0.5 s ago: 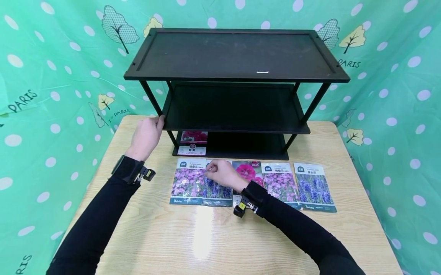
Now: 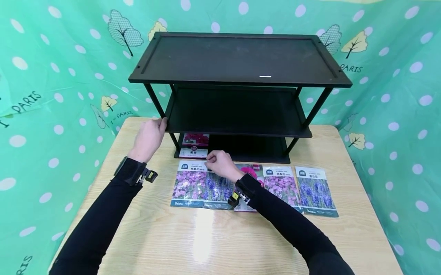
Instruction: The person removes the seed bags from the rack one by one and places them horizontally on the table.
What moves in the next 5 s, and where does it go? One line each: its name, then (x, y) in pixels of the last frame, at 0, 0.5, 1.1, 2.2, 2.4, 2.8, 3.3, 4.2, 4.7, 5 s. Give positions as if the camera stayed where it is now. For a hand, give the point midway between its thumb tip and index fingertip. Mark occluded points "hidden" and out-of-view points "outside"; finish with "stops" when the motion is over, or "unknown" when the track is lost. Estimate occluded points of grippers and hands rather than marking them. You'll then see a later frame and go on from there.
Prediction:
right hand: (205, 163) (206, 156) (205, 158) (206, 155) (207, 155) (209, 153) (211, 152) (209, 159) stops

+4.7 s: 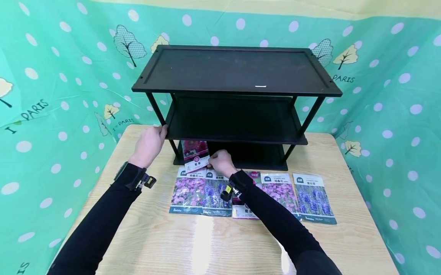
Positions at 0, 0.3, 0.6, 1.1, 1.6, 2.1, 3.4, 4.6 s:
red hollyhock seed packet: (195, 151) (198, 152) (198, 156) (195, 164) (187, 171) (176, 179) (161, 187) (161, 188)
right hand: (209, 162) (211, 165) (211, 170) (209, 179) (200, 189) (188, 197) (170, 207) (191, 199)

